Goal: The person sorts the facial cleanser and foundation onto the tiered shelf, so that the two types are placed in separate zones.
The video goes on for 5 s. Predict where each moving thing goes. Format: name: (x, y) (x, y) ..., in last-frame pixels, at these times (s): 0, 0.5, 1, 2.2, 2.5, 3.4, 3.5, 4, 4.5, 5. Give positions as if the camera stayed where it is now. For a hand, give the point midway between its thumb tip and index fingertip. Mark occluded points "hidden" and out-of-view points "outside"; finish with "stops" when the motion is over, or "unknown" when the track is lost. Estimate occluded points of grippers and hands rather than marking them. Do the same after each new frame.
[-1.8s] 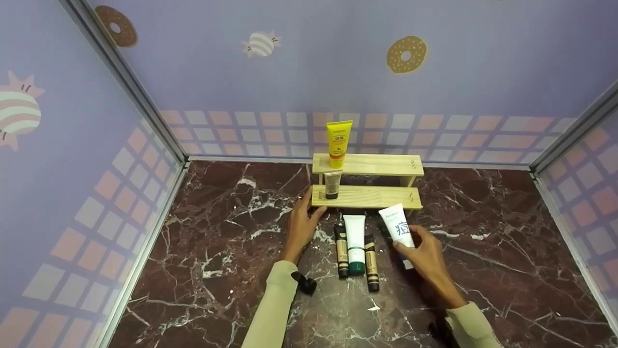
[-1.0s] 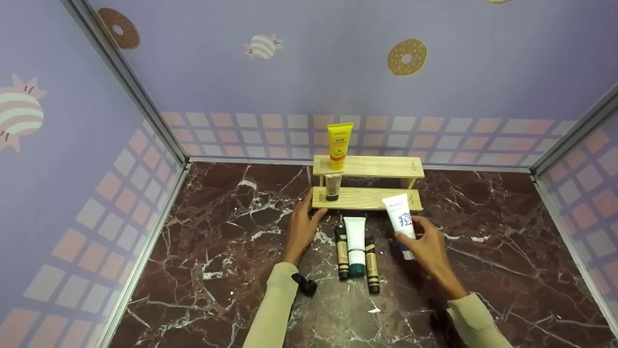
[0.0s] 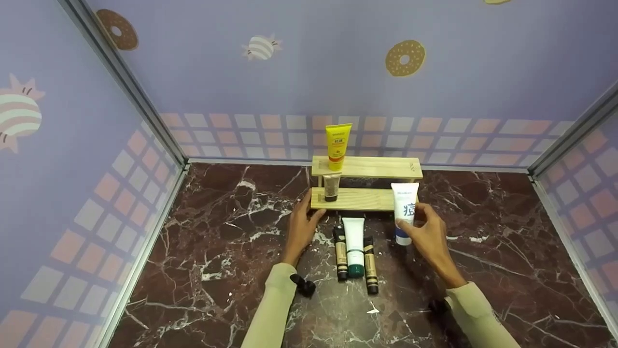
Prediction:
white cleanser tube with blue print: (405, 213) (405, 206) (403, 195) (395, 171) (392, 162) (381, 143) (380, 143) stops
right hand: (400, 210) (401, 203) (397, 193) (389, 169) (387, 160) (376, 142) (375, 142) (373, 144) (371, 145) (375, 149)

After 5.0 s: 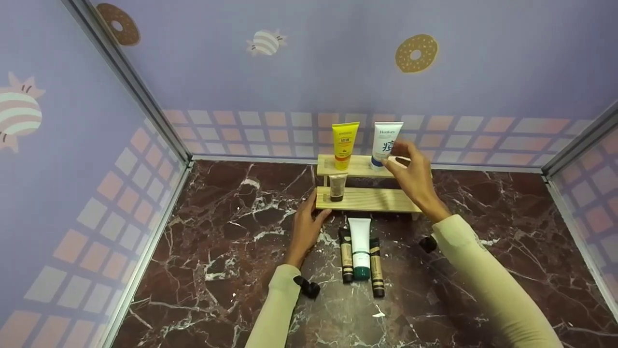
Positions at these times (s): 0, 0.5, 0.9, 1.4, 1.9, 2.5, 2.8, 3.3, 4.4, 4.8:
right hand: (383, 149) (386, 171) (385, 189) (382, 207) (378, 221) (368, 233) (365, 235) (360, 234) (355, 231) (354, 230)

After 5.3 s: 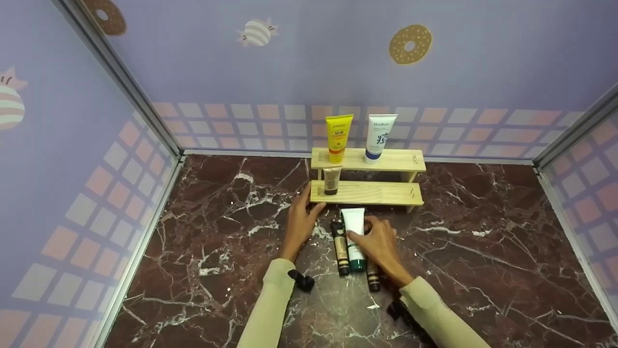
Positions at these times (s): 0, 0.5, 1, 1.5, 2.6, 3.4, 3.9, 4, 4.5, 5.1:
white tube with green cap: (355, 239) (357, 237) (359, 235) (359, 234) (359, 233) (374, 217) (393, 206) (396, 205) (407, 198) (418, 190)
right hand: (351, 222) (353, 224) (354, 222) (354, 219) (354, 219) (371, 206) (389, 196) (392, 194) (404, 189) (415, 179)

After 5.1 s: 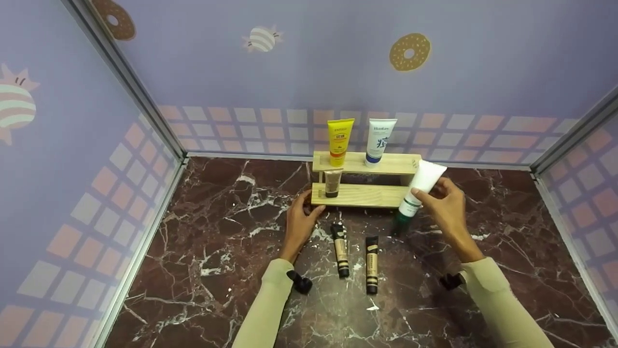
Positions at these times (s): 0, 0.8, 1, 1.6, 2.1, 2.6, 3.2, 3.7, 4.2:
white tube with green cap: (417, 193) (426, 163) (427, 159) (422, 146) (417, 141) stops
right hand: (415, 182) (423, 155) (423, 151) (417, 139) (411, 133) (410, 135) (408, 139) (420, 151) (409, 176)

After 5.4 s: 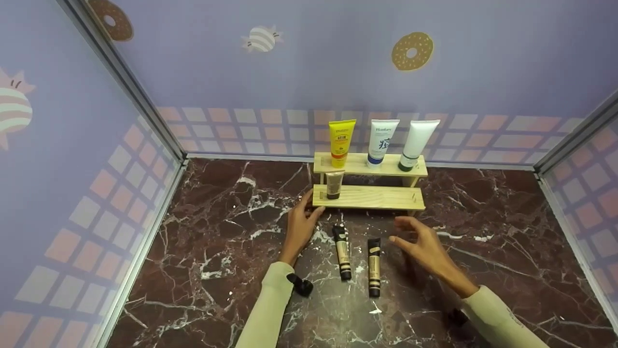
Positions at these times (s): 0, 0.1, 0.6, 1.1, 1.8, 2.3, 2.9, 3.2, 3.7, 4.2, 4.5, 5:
black and gold foundation tube: (374, 268) (374, 268) (374, 268) (374, 268) (374, 268) (372, 267) (372, 266) (374, 262) (379, 255) (383, 247) (388, 240) (394, 228)
right hand: (388, 225) (388, 228) (382, 241) (375, 245) (371, 245) (365, 251) (367, 249) (372, 247) (375, 241) (381, 235) (385, 232) (393, 222)

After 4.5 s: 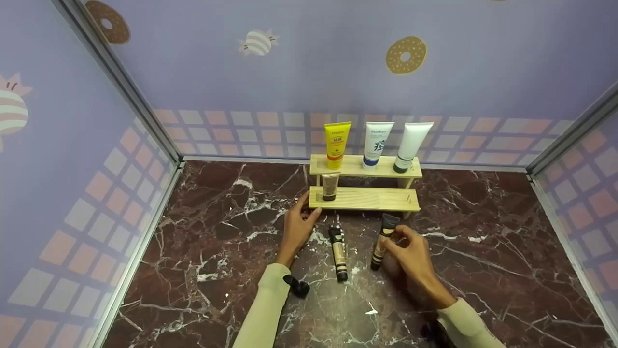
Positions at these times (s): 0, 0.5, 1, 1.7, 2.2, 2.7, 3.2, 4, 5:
black and gold foundation tube: (383, 241) (390, 229) (391, 213) (386, 193) (376, 186) (371, 183) stops
right hand: (381, 233) (388, 223) (389, 209) (384, 191) (374, 183) (368, 179) (368, 178) (368, 179) (385, 201)

